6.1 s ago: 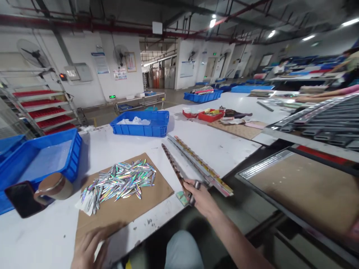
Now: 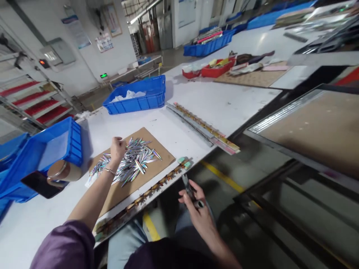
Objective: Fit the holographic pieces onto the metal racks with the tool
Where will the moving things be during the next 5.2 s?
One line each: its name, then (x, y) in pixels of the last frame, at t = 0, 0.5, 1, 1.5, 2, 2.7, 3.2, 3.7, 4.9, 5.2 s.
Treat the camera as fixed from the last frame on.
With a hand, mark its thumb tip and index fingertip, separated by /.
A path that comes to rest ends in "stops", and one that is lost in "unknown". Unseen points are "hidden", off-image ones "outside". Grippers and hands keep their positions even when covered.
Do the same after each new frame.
metal T-handle socket wrench: (192, 194) (195, 202) (198, 211) (191, 187) (192, 187) (189, 185) (187, 178) (193, 186) stops
holographic fish-shaped piece: hidden hidden hidden (159, 151) (170, 160) (178, 161) stops
left hand: (122, 141)/(119, 138) (132, 143)/(134, 144) (153, 157)/(157, 157) (165, 150)/(163, 150) (174, 160)/(171, 161) (179, 165)/(179, 168) (180, 165)/(180, 169) (180, 165)/(179, 169) (180, 164)/(178, 174) (184, 164)/(180, 170)

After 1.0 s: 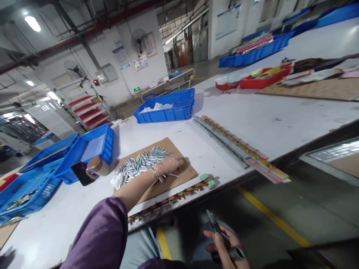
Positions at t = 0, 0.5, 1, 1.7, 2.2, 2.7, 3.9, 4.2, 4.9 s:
metal T-handle socket wrench: (221, 236) (214, 205) (215, 206) (212, 202) (211, 195) (217, 205) (214, 205) (215, 203) (217, 224)
holographic fish-shaped piece: hidden (179, 160) (189, 170) (198, 173) (199, 174) stops
left hand: (175, 165)/(178, 166) (187, 160)/(185, 160) (195, 172)/(193, 173) (201, 178)/(201, 181) (203, 178)/(202, 182) (202, 178)/(201, 182) (202, 177)/(199, 187) (207, 178)/(202, 184) (155, 170)/(158, 173)
right hand: (214, 233)/(214, 226) (208, 204)/(208, 200) (216, 200)/(209, 199) (222, 195)/(204, 199) (224, 209)/(213, 195) (219, 197)/(209, 197) (217, 199)/(210, 203) (221, 199)/(211, 201) (220, 222)/(218, 224)

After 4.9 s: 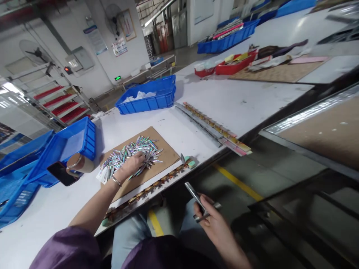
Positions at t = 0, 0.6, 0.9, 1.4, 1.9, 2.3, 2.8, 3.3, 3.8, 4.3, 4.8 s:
metal T-handle socket wrench: (197, 200) (183, 181) (190, 186) (190, 184) (189, 182) (190, 187) (194, 186) (193, 200) (186, 201) (182, 190) (177, 189)
holographic fish-shaped piece: hidden (170, 161) (172, 162) (175, 162) (175, 162) stops
holographic fish-shaped piece: hidden hidden hidden hidden hidden hidden hidden (143, 168) (144, 166) (146, 163) (164, 167)
left hand: (140, 161)/(144, 163) (175, 163)/(175, 167) (176, 164)/(176, 168) (178, 165)/(177, 169) (178, 167)/(178, 169) (178, 167)/(178, 169) (179, 170)/(180, 171) (141, 173)/(140, 175) (137, 171)/(138, 169) (150, 166)/(149, 164) (168, 171)/(168, 173)
right hand: (199, 197)/(198, 199) (188, 188)/(184, 180) (191, 185)/(187, 184) (187, 183)/(185, 180) (192, 185)/(188, 181) (192, 181)/(185, 185) (189, 184)/(188, 185) (193, 198)/(194, 200) (185, 199)/(185, 200) (178, 188)/(178, 190) (179, 195)/(176, 187)

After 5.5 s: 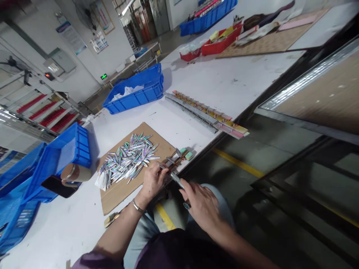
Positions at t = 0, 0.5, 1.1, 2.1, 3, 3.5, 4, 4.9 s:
metal T-handle socket wrench: (179, 184) (182, 187) (182, 189) (185, 203) (175, 194) (173, 192) (177, 195) (170, 186)
holographic fish-shaped piece: hidden hidden hidden (138, 172) (152, 173) (155, 174) stops
left hand: (167, 168)/(168, 171) (167, 169)/(168, 171) (168, 170)/(169, 172) (138, 176)/(135, 180) (158, 175)/(158, 177) (161, 176)/(161, 178) stops
right hand: (185, 190)/(181, 183) (182, 189)/(178, 180) (183, 184)/(177, 187) (183, 200)/(186, 198) (180, 190)/(176, 194) (177, 197)/(171, 188) (175, 194)/(173, 190) (184, 197)/(174, 189)

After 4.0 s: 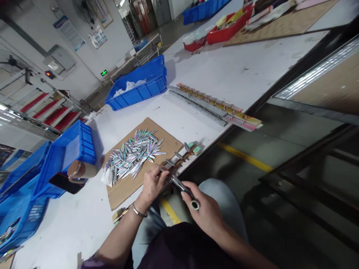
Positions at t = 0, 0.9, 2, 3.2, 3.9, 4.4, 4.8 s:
metal T-handle socket wrench: (185, 190) (177, 182) (181, 200) (173, 193) (171, 189) (173, 194) (175, 198)
holographic fish-shaped piece: hidden hidden (134, 173) (154, 178) (154, 178) (154, 181) (154, 181)
holographic fish-shaped piece: hidden hidden hidden hidden hidden (157, 154) (149, 152)
left hand: (168, 171)/(167, 173) (167, 172)/(168, 175) (142, 171)/(142, 173) (159, 180)/(161, 181) (161, 181)/(162, 182) (152, 159)/(155, 158) (153, 152)/(153, 153)
right hand: (183, 189)/(180, 186) (192, 192)/(180, 184) (179, 199)/(180, 200) (176, 200)/(172, 192) (177, 197)/(172, 190) (173, 192)/(176, 195) (172, 196)/(174, 198)

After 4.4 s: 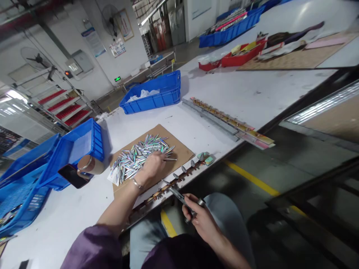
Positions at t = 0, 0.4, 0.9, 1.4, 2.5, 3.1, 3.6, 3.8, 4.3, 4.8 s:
metal T-handle socket wrench: (183, 200) (184, 203) (176, 208) (176, 210) (175, 207) (171, 201) (177, 207) (177, 207) (169, 219) (162, 210)
holographic fish-shaped piece: (169, 158) (162, 155) (152, 183) (155, 186) (158, 186) stops
holographic fish-shaped piece: hidden hidden hidden hidden hidden hidden (149, 167) (148, 167) (141, 182) (146, 192)
left hand: (163, 162)/(165, 162) (165, 156)/(165, 157) (156, 186)/(156, 188) (158, 187)/(159, 189) (160, 189)/(162, 190) (163, 192)/(163, 192) (147, 170)/(146, 171) (147, 170)/(144, 171) (143, 186)/(143, 184) (149, 193)/(150, 195)
right hand: (184, 197)/(184, 201) (183, 200)/(183, 203) (173, 210)/(173, 208) (174, 212)/(173, 209) (173, 208)/(171, 203) (176, 210)/(172, 205) (174, 204)/(173, 207) (174, 204)/(173, 206) (172, 215)/(174, 222) (164, 219)/(163, 211)

